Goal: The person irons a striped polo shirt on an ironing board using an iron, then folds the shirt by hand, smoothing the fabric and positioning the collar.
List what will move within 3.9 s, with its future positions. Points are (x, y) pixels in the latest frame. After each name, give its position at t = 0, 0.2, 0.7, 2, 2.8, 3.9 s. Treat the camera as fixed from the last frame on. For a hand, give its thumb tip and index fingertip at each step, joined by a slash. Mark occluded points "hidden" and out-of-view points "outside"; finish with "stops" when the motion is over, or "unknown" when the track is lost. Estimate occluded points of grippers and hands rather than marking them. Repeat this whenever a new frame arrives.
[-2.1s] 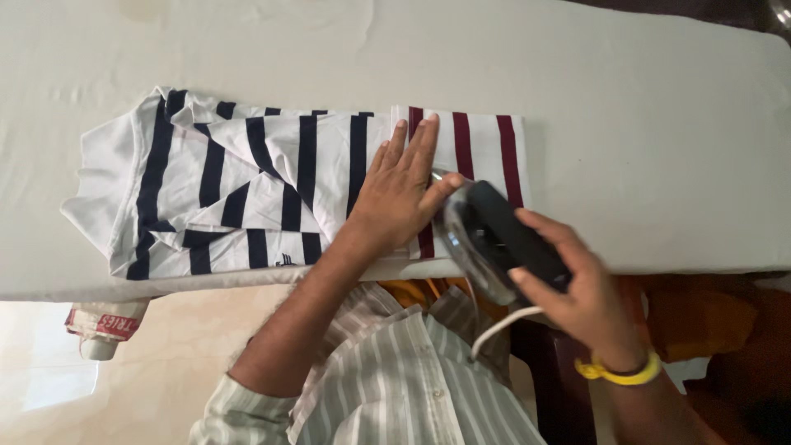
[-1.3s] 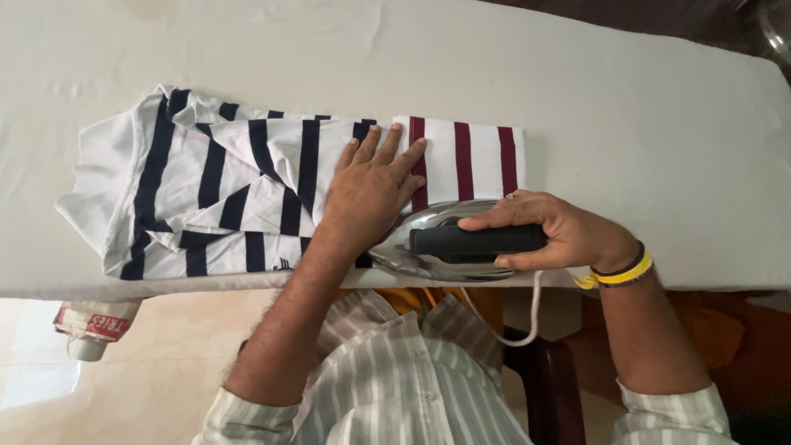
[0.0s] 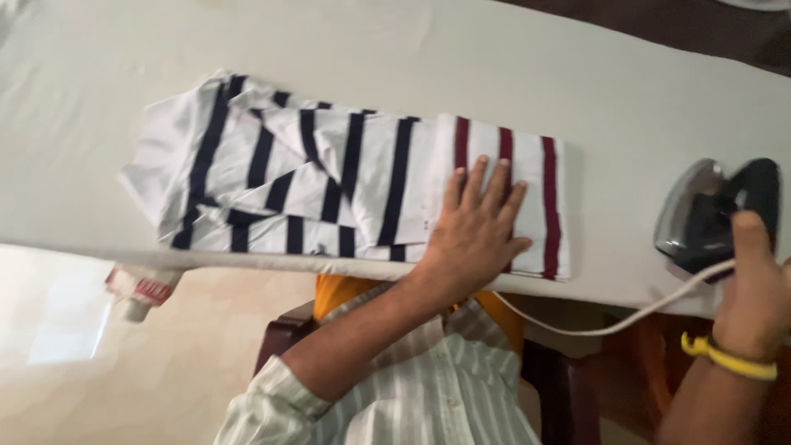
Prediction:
black and chrome iron: (714, 219) (776, 241) stops
striped polo shirt: (352, 185) (352, 185) (370, 213) (280, 175) (277, 179) (336, 165)
left hand: (530, 242)/(519, 184) (531, 247)/(525, 186) (625, 286)/(626, 213) (169, 176)/(173, 131) (178, 164)/(178, 143) (251, 187)/(190, 139)
right hand: (740, 224)/(761, 202) (581, 264)/(610, 207) (597, 229)/(661, 200) (522, 272)/(517, 234) (330, 209)/(335, 134) (422, 175)/(413, 133)

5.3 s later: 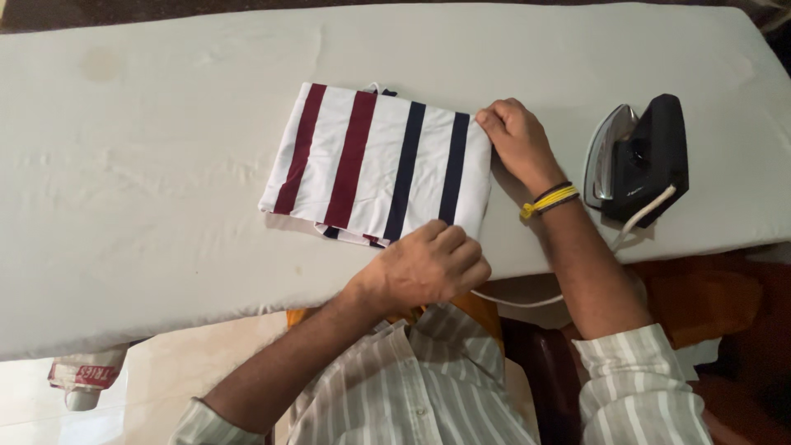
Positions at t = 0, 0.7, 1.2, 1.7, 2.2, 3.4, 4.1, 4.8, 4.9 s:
black and chrome iron: (638, 161) (638, 161) (638, 161) (638, 161) (638, 161) (481, 150) (365, 115) (360, 127) (377, 164)
striped polo shirt: (377, 167) (372, 184) (362, 194) (364, 194) (339, 175) (332, 199) stops
left hand: (462, 264)/(464, 263) (395, 243)/(407, 229) (390, 264)/(395, 254) (354, 231)/(358, 225) (354, 236)/(354, 228) (434, 306)/(432, 243) (435, 312)/(437, 249) (436, 314)/(427, 251) (426, 299)/(400, 242)
right hand: (479, 114)/(486, 121) (450, 133)/(446, 109) (398, 163)/(394, 121) (331, 160)/(318, 123) (379, 154)/(373, 117) (508, 144)/(508, 113) (385, 105)/(381, 69) (387, 118)/(378, 83) (408, 151)/(394, 115)

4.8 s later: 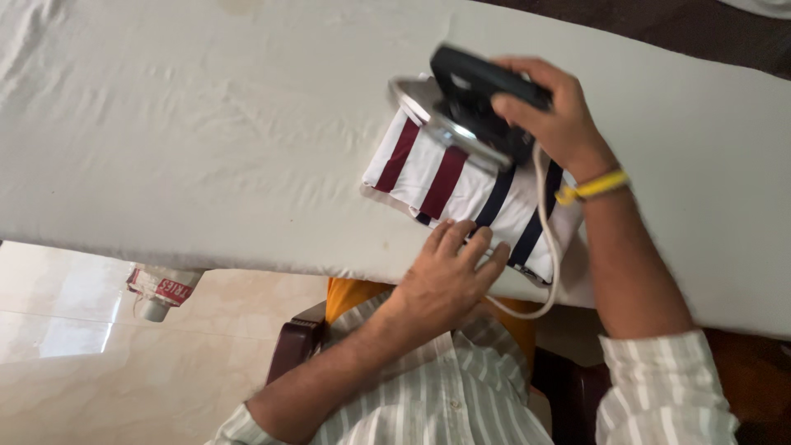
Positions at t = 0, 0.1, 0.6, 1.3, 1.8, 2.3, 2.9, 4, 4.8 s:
black and chrome iron: (473, 109) (484, 148) (454, 199) (572, 263) (489, 255) (523, 215) (520, 239) (594, 127) (520, 93)
left hand: (492, 309)/(503, 245) (493, 291)/(481, 229) (370, 115)/(367, 117) (449, 146)/(457, 110) (452, 146)/(448, 107) (428, 98)/(439, 98) (457, 172)/(442, 103) (504, 202)/(501, 133) (414, 87)/(418, 59)
right hand: (500, 106)/(497, 71) (515, 143)/(506, 106) (474, 205)/(458, 164) (610, 287)/(612, 246) (522, 282)/(513, 236) (563, 236)/(563, 191) (548, 265)/(544, 219) (613, 131)/(628, 99) (542, 96)/(539, 57)

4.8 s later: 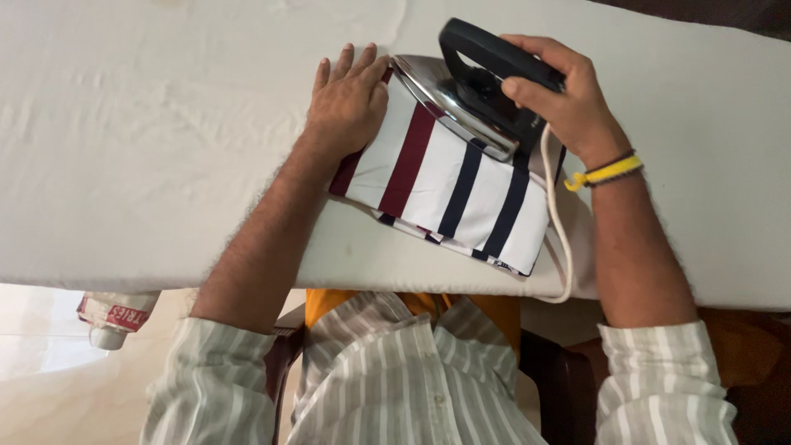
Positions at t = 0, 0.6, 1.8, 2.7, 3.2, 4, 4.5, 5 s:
black and chrome iron: (478, 89) (752, 188) (759, 207) stops
striped polo shirt: (445, 167) (445, 167) (464, 163) (455, 154) (459, 152) (454, 158) (448, 167) (462, 172)
left hand: (378, 85)/(381, 55) (412, 93)/(394, 40) (406, 161)/(420, 111) (412, 103)/(401, 65) (409, 73)/(401, 48) (433, 114)/(419, 100) (445, 82)/(421, 82) (442, 210)/(420, 174)
right hand: (507, 87)/(502, 46) (760, 200)/(764, 188) (541, 189)/(551, 166) (527, 94)/(543, 91) (536, 98)/(552, 99) (453, 263)/(453, 164) (433, 217)/(429, 122) (447, 142)/(478, 138)

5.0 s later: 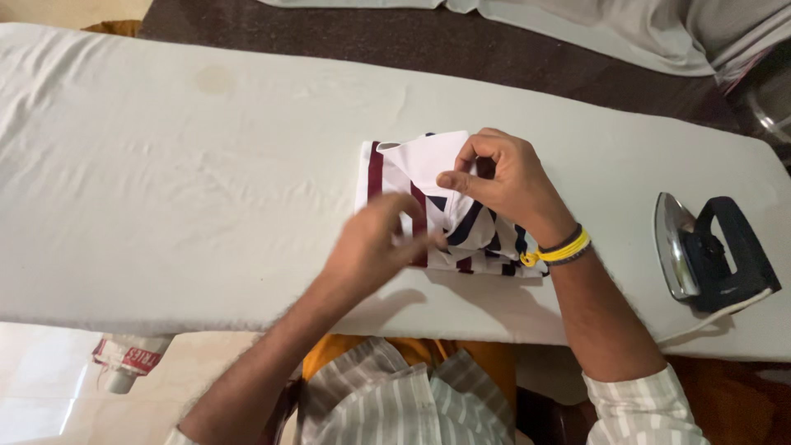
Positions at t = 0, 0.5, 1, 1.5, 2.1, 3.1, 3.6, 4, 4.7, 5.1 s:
striped polo shirt: (451, 206) (444, 209) (448, 206) (445, 204) (446, 200) (442, 200) (440, 200) (442, 193) (439, 202) (439, 204)
left hand: (435, 239)/(416, 209) (437, 233)/(430, 218) (413, 223)/(399, 208) (418, 250)/(383, 214) (379, 187)/(362, 160) (416, 206)/(421, 169) (434, 194)/(425, 147) (429, 141)/(436, 144) (427, 135)/(422, 134) (410, 126)/(401, 130)
right hand: (439, 182)/(464, 180) (433, 177)/(456, 178) (455, 253)/(449, 187) (462, 242)/(459, 202) (476, 186)/(468, 171) (467, 171)/(478, 134) (480, 163)/(488, 137) (473, 93)/(476, 82) (447, 170)/(441, 165) (439, 152)/(447, 149)

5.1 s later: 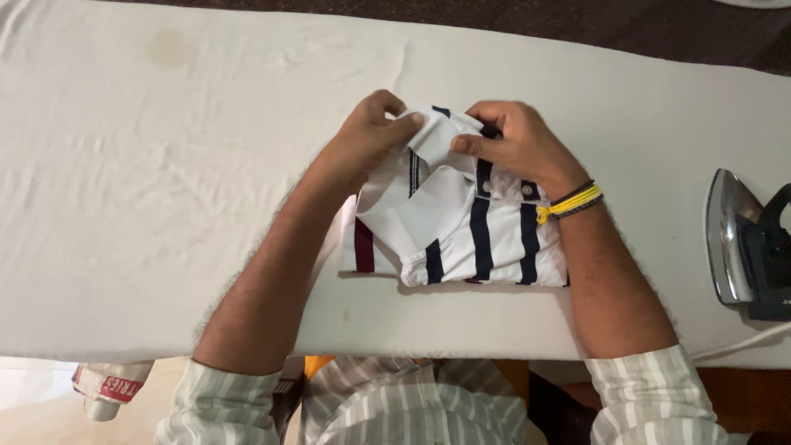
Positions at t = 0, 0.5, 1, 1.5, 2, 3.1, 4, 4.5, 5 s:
left hand: (420, 118)/(410, 120) (422, 119)/(417, 105) (411, 86)/(429, 132) (404, 138)/(385, 150) (393, 163)/(412, 114) (437, 121)/(420, 109) (405, 121)/(406, 88) (426, 145)/(418, 110) (436, 141)/(444, 71)
right hand: (455, 146)/(464, 139) (476, 126)/(466, 125) (477, 121)/(470, 130) (514, 140)/(511, 128) (482, 134)/(486, 113) (478, 113)/(476, 128) (501, 124)/(480, 104) (477, 117)/(463, 109) (475, 106)/(468, 101)

